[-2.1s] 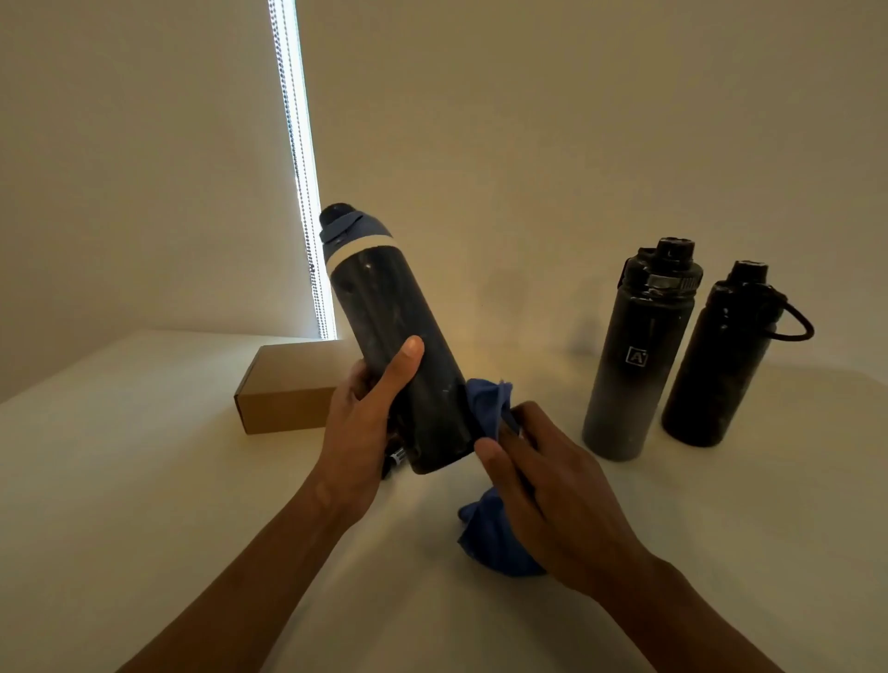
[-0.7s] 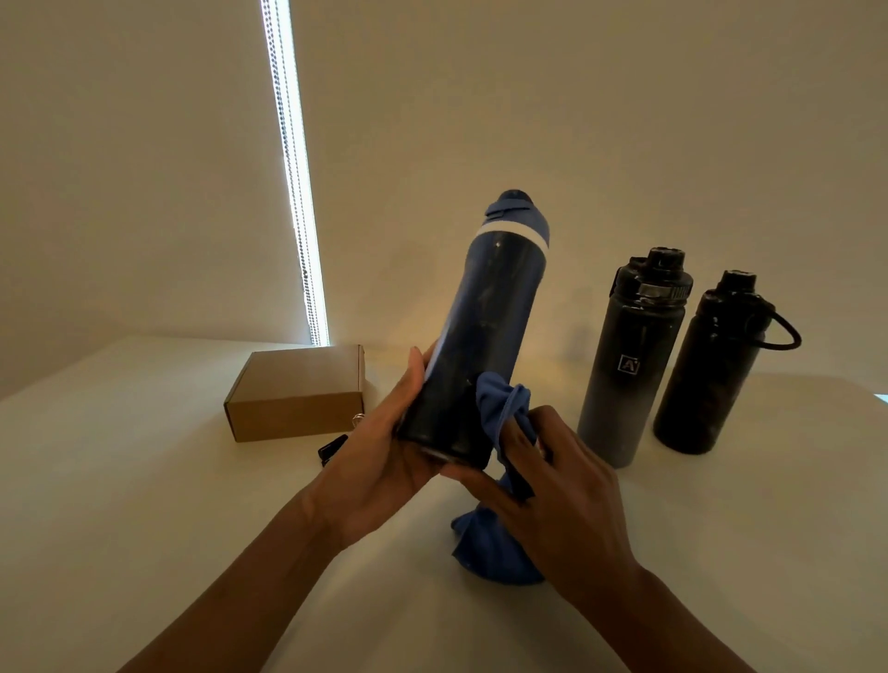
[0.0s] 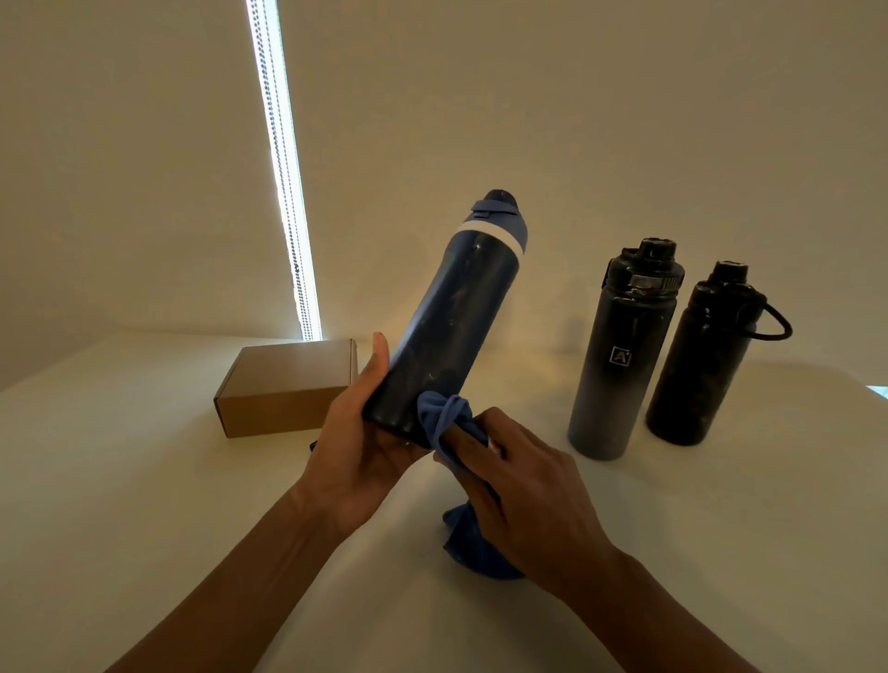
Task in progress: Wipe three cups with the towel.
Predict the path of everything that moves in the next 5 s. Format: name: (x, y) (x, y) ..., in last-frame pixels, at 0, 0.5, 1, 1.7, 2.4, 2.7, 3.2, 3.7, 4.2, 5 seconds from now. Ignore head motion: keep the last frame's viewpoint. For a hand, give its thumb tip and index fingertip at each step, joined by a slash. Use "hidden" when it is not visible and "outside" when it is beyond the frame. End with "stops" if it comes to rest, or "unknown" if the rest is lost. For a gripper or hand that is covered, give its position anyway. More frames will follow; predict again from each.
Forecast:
navy bottle with blue lid and white band: (454, 322) (465, 334) (477, 347) (468, 353) (476, 368) (472, 354) (486, 371) (479, 367) (487, 372) (485, 352)
blue towel: (469, 486) (456, 443) (551, 477) (459, 452) (558, 494) (482, 486) (557, 488) (457, 417) (548, 492) (510, 385)
right hand: (462, 452)/(457, 432) (446, 458)/(441, 431) (542, 400)/(557, 373) (444, 503)/(444, 438) (530, 405)/(532, 383) (408, 500)/(399, 475) (546, 403)/(547, 385) (449, 471)/(449, 435) (530, 409)/(535, 396) (504, 429)/(504, 404)

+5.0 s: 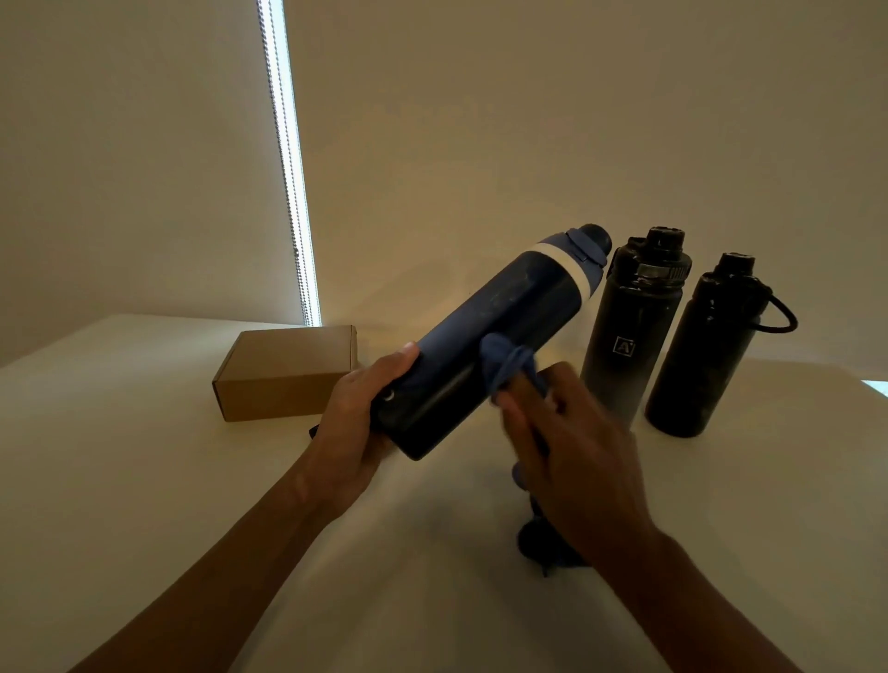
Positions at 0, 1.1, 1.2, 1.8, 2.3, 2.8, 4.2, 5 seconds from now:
navy bottle with blue lid and white band: (488, 339) (473, 345) (473, 344) (458, 327) (433, 340) (472, 388) (450, 355) (469, 389)
blue towel: (513, 372) (451, 414) (463, 398) (447, 421) (425, 452) (572, 473) (408, 471) (495, 379)
left hand: (407, 357)/(429, 362) (399, 339)/(426, 357) (386, 348)/(425, 356) (374, 364)/(418, 360) (365, 352)/(436, 362) (419, 370)/(465, 386) (388, 345)/(429, 364) (422, 363)/(452, 386)
right hand: (506, 417)/(506, 392) (460, 443)/(448, 422) (471, 434)/(463, 413) (455, 456)/(445, 420) (439, 485)/(423, 452) (576, 371)/(572, 360) (407, 513)/(395, 475) (487, 421)/(485, 392)

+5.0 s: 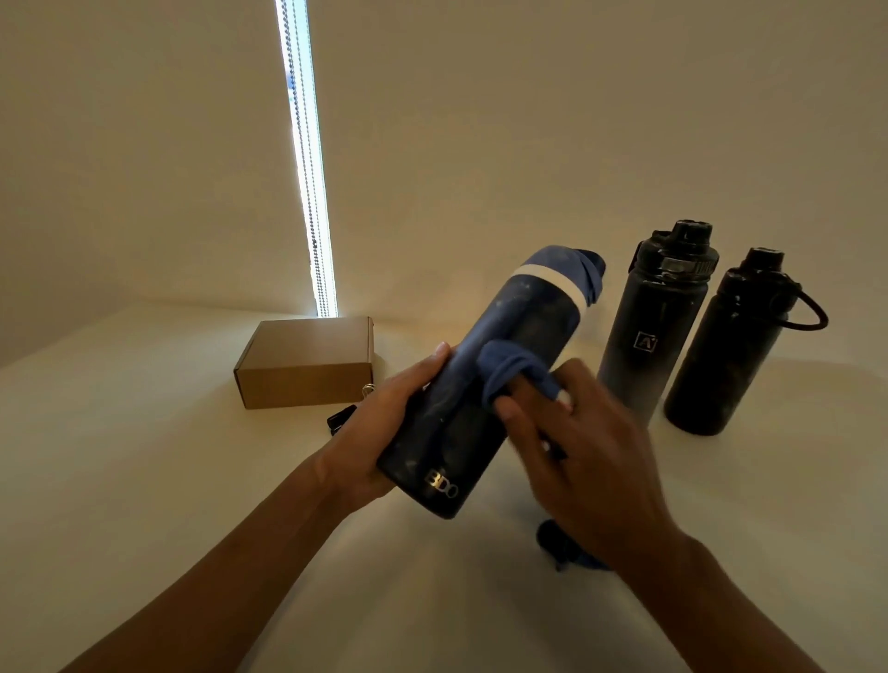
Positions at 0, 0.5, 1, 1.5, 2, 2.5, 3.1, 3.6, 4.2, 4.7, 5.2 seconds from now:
navy bottle with blue lid and white band: (488, 382) (452, 346) (436, 333) (494, 402) (486, 402) (486, 405) (470, 377) (460, 370) (447, 335) (449, 347) (451, 359)
blue towel: (516, 372) (436, 469) (444, 451) (593, 474) (593, 476) (594, 473) (484, 405) (481, 399) (445, 463) (439, 464) (496, 388)
left hand: (442, 355)/(470, 378) (404, 339)/(435, 350) (387, 326)/(449, 352) (453, 361)/(501, 413) (448, 359)/(494, 402) (448, 363)/(481, 392) (426, 343)/(451, 378) (418, 345)/(449, 371) (399, 326)/(436, 343) unknown
right hand: (508, 413)/(505, 385) (421, 508)/(422, 451) (447, 466)/(414, 436) (599, 357)/(591, 353) (599, 361)/(592, 348) (599, 363)/(589, 355) (488, 441)/(478, 421) (482, 441)/(474, 414) (450, 539)/(461, 456) (442, 477)/(446, 487) (506, 429)/(505, 397)

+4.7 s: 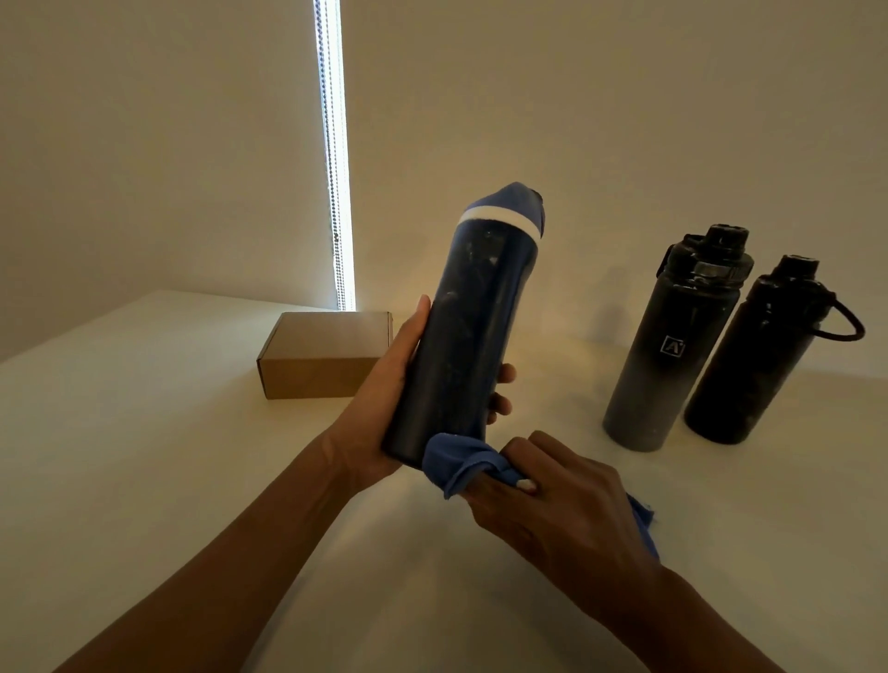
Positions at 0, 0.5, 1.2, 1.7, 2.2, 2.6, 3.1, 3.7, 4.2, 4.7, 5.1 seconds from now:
navy bottle with blue lid and white band: (476, 344) (478, 356) (499, 392) (491, 388) (501, 412) (499, 410) (489, 384) (476, 355) (503, 391) (515, 411) (455, 348)
blue towel: (468, 461) (524, 387) (599, 487) (489, 425) (609, 502) (603, 498) (482, 423) (457, 475) (516, 405) (608, 507) (445, 482)
right hand: (473, 473)/(472, 484) (536, 428)/(532, 396) (593, 390)/(587, 367) (507, 464)/(491, 430) (586, 386)/(583, 375) (583, 393)/(581, 381) (490, 465)/(480, 438) (475, 537)/(457, 482) (521, 442)/(518, 413) (593, 384)/(585, 371) (453, 513)/(438, 487)

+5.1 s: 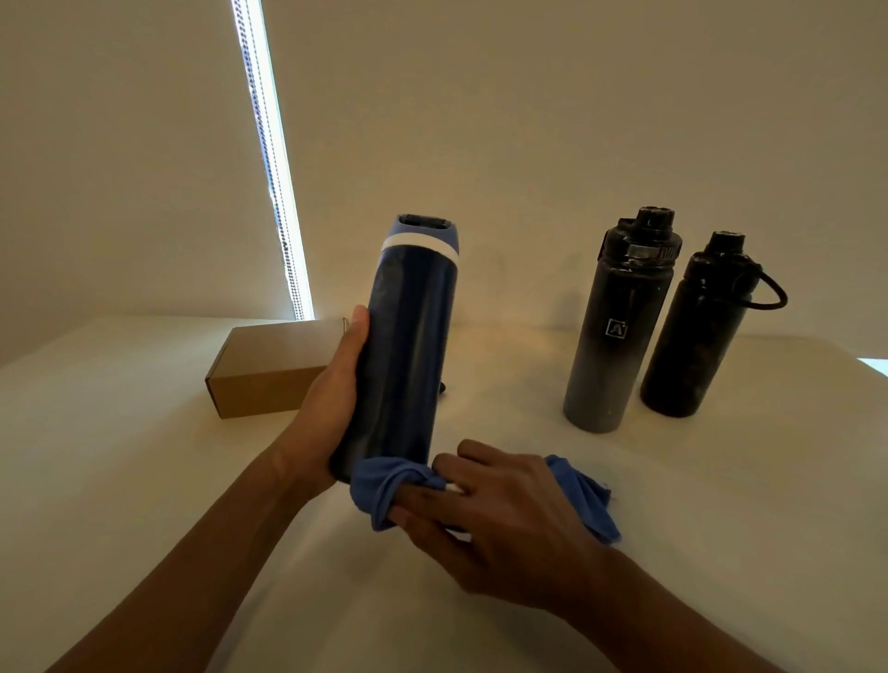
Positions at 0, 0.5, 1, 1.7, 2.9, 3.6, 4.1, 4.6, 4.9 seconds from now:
navy bottle with blue lid and white band: (401, 350) (460, 412) (415, 361) (406, 341) (454, 397) (423, 364) (465, 407) (429, 371) (420, 358)
blue towel: (395, 486) (555, 481) (409, 476) (426, 462) (558, 484) (406, 481) (560, 478) (422, 441) (400, 476)
left hand: (371, 321)/(408, 355) (431, 358)/(467, 401) (384, 327)/(416, 357) (407, 357)/(454, 368) (428, 358)/(454, 379) (386, 333)/(419, 353) (435, 358)/(465, 371) (396, 341)/(425, 368) (383, 331)/(413, 355)
right hand: (404, 516)/(390, 492) (547, 363)/(538, 354) (410, 512)/(392, 480) (449, 584)/(431, 459) (544, 375)/(533, 359) (414, 507)/(400, 484) (553, 368)/(542, 348) (431, 469)/(423, 456) (422, 495)/(404, 469)

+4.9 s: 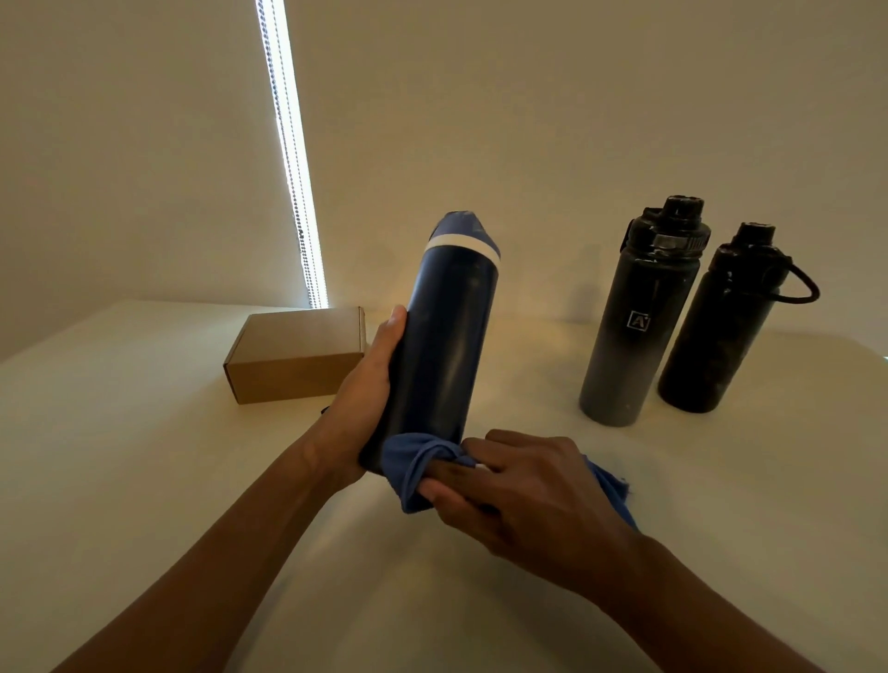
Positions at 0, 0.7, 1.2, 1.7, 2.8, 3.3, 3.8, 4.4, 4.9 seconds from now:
navy bottle with blue lid and white band: (438, 347) (474, 389) (470, 389) (447, 337) (497, 404) (438, 351) (460, 353) (480, 390) (479, 387)
blue towel: (420, 463) (507, 369) (486, 388) (443, 456) (581, 462) (420, 483) (462, 423) (481, 398) (479, 401)
left hand: (403, 319)/(431, 344) (440, 341)/(474, 371) (448, 342)/(474, 372) (406, 321)/(435, 337) (471, 367)/(498, 378) (427, 310)/(447, 349) (431, 335)/(456, 356) (452, 360)/(475, 386) (448, 345)/(473, 380)
right hand: (443, 482)/(424, 457) (518, 399)/(517, 377) (490, 419)/(478, 404) (459, 516)/(444, 454) (595, 342)/(574, 358) (435, 531)/(413, 497) (472, 462)/(467, 435) (487, 425)/(480, 417) (489, 428)/(483, 412)

